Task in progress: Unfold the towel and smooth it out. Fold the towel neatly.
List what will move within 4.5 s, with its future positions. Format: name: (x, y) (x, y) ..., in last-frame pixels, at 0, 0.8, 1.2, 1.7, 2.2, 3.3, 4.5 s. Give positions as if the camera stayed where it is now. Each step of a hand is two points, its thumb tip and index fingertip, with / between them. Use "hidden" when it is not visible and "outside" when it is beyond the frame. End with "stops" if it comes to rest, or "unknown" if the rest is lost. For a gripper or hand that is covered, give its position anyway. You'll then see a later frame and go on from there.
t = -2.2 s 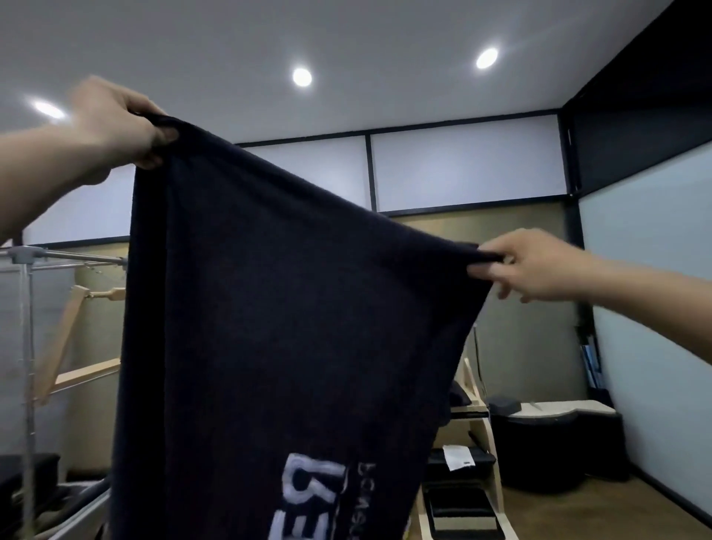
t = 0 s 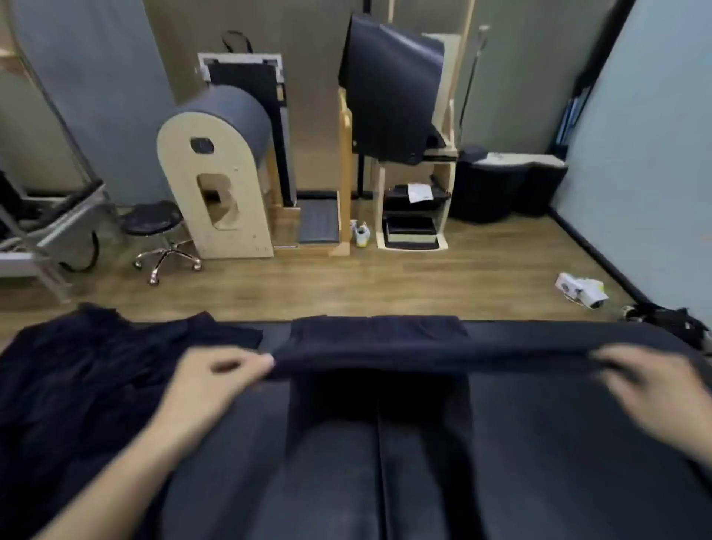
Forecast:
navy towel with white logo: (384, 351) (419, 487) (426, 529) (419, 537) (407, 491) (393, 465) (351, 426)
left hand: (284, 373)/(273, 377) outside outside outside outside/(329, 508) (304, 399)/(286, 397) (282, 365)/(279, 362)
right hand: (582, 370)/(576, 364) outside unknown

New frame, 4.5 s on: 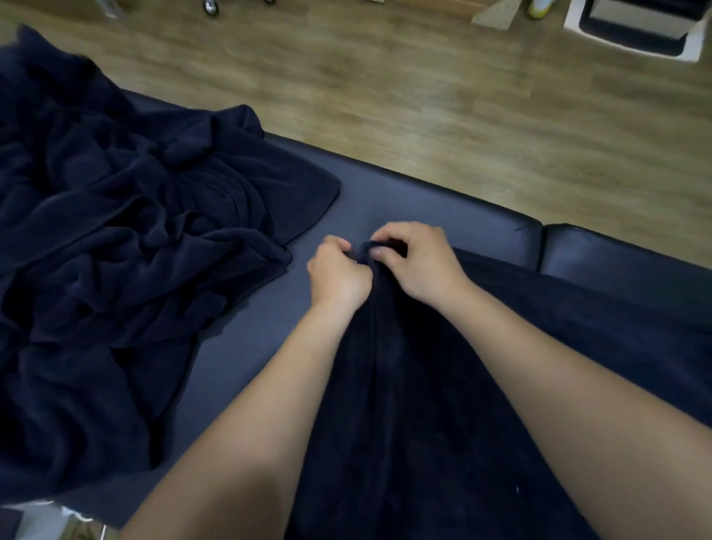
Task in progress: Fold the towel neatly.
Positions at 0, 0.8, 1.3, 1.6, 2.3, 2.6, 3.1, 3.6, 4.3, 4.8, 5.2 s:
navy towel with white logo: (467, 468) (531, 484) (570, 508) (544, 499) (614, 538) (559, 491) (565, 488) (584, 519) (571, 510) (553, 508) (553, 491)
left hand: (364, 261)/(360, 253) (422, 264)/(438, 262) (416, 253)/(422, 259) (417, 251)/(427, 256) (407, 245)/(417, 252) (421, 244)/(425, 247) (450, 242)/(428, 230) (445, 319)/(450, 321) (424, 325)/(436, 322) (469, 296)/(468, 288) (450, 293)/(454, 268)
right hand: (375, 249)/(373, 248) (529, 367)/(530, 349) outside outside outside outside outside outside outside (710, 388)/outside (707, 406)/outside

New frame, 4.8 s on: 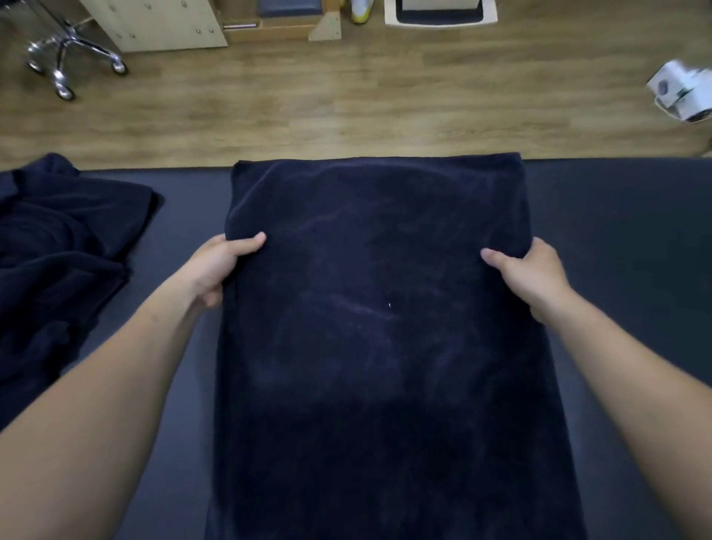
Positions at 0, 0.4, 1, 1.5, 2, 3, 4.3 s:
navy towel with white logo: (389, 384) (386, 371) (391, 357) (392, 347) (393, 379) (394, 360) (401, 379)
left hand: (266, 239)/(274, 236) (261, 245)/(264, 225) (337, 247)/(336, 213) (309, 174)/(290, 159) (340, 340)/(328, 300) (340, 369)/(330, 328) (278, 457)/(250, 414)
right hand: (483, 245)/(497, 242) (486, 260)/(494, 251) (415, 244)/(416, 214) (476, 181)/(492, 161) (439, 323)/(447, 286) (454, 368)/(461, 334) (513, 479)/(525, 431)

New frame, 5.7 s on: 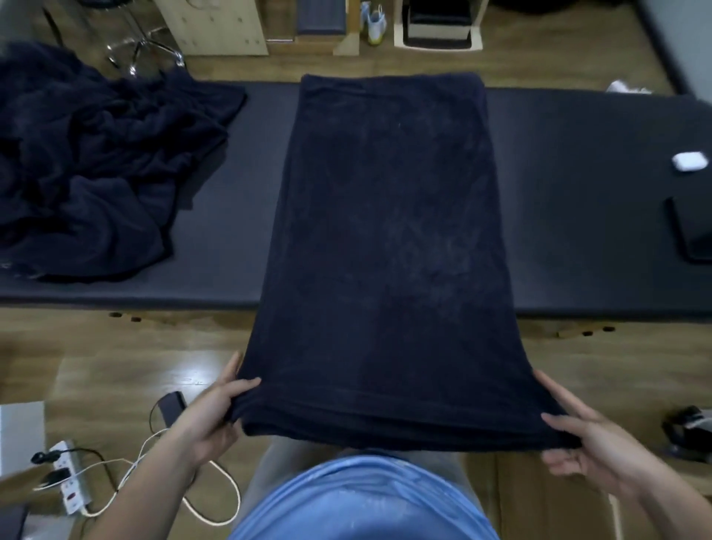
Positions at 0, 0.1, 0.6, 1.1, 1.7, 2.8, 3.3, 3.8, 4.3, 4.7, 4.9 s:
navy towel with white logo: (389, 262) (393, 259) (396, 196) (395, 187) (393, 194) (393, 185) (390, 190) (391, 188) (391, 191) (387, 216) (389, 198)
left hand: (264, 383)/(265, 348) (256, 366)/(258, 331) (252, 198)/(270, 213) (287, 236)/(283, 242) (307, 213)/(297, 209) (281, 241)/(263, 223) (285, 204)/(266, 192) (301, 264)/(295, 244) (282, 320)/(304, 279) (275, 317)/(292, 305) (280, 221)/(278, 210)
right hand: (541, 425)/(531, 378) (547, 395)/(523, 372) (505, 210)/(503, 218) (505, 238)/(513, 244) (486, 225)/(495, 221) (476, 232)/(486, 218) (515, 239)/(537, 235) (463, 271)/(473, 256) (490, 324)/(484, 282) (515, 333)/(501, 320) (530, 248)/(533, 218)

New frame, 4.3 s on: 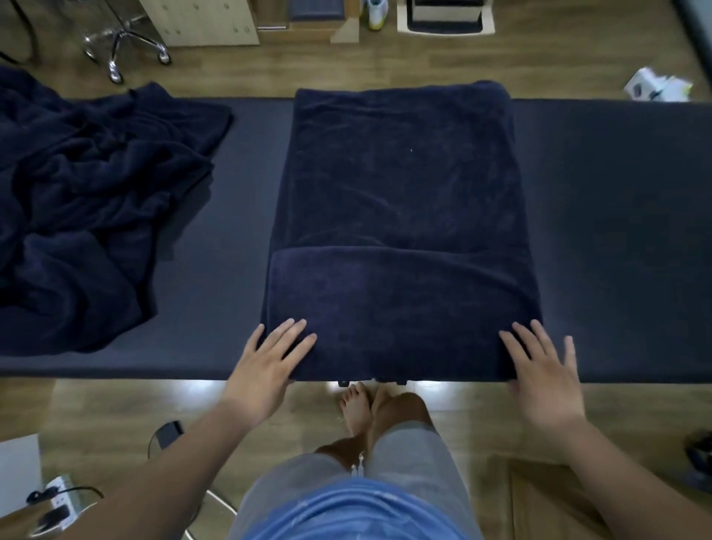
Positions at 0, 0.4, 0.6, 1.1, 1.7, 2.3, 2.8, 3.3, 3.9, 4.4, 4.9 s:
navy towel with white logo: (403, 234) (401, 279) (404, 268) (403, 248) (406, 268) (407, 277) (405, 268) (407, 313) (398, 277) (390, 284) (393, 283)
left hand: (280, 392)/(304, 342) (270, 416)/(290, 398) (271, 320)/(269, 295) (286, 279)/(284, 279) (298, 316)/(294, 314) (284, 334)/(257, 314) (306, 380)/(333, 324) (299, 350)/(324, 332) (269, 246)/(274, 247) (263, 273)/(266, 288) (375, 260)/(362, 224)
right hand: (519, 393)/(512, 342) (557, 428)/(538, 405) (580, 331)/(584, 295) (539, 293)/(538, 288) (526, 324)/(520, 327) (529, 333)/(537, 334) (490, 385)/(486, 325) (550, 349)/(514, 316) (518, 231)/(510, 226) (518, 227)/(518, 240) (426, 231)/(425, 207)

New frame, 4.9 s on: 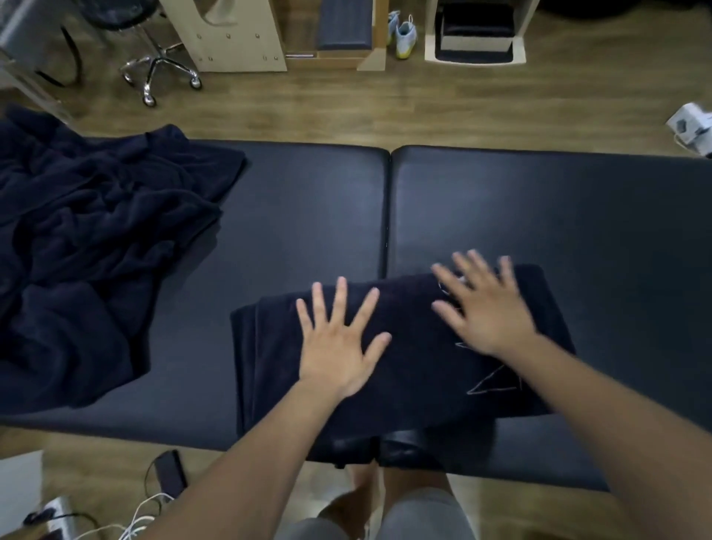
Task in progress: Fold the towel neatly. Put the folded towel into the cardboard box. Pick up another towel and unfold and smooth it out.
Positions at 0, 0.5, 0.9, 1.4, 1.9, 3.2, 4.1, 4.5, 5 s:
navy towel with white logo: (400, 356) (403, 358) (410, 400) outside outside outside hidden hidden hidden
left hand: (382, 334)/(369, 291) (311, 353)/(256, 324) (304, 374)/(279, 366) outside/(509, 525) outside outside outside outside outside
right hand: (440, 304)/(441, 272) (527, 327)/(542, 320) (539, 413)/(538, 418) outside outside outside outside outside outside

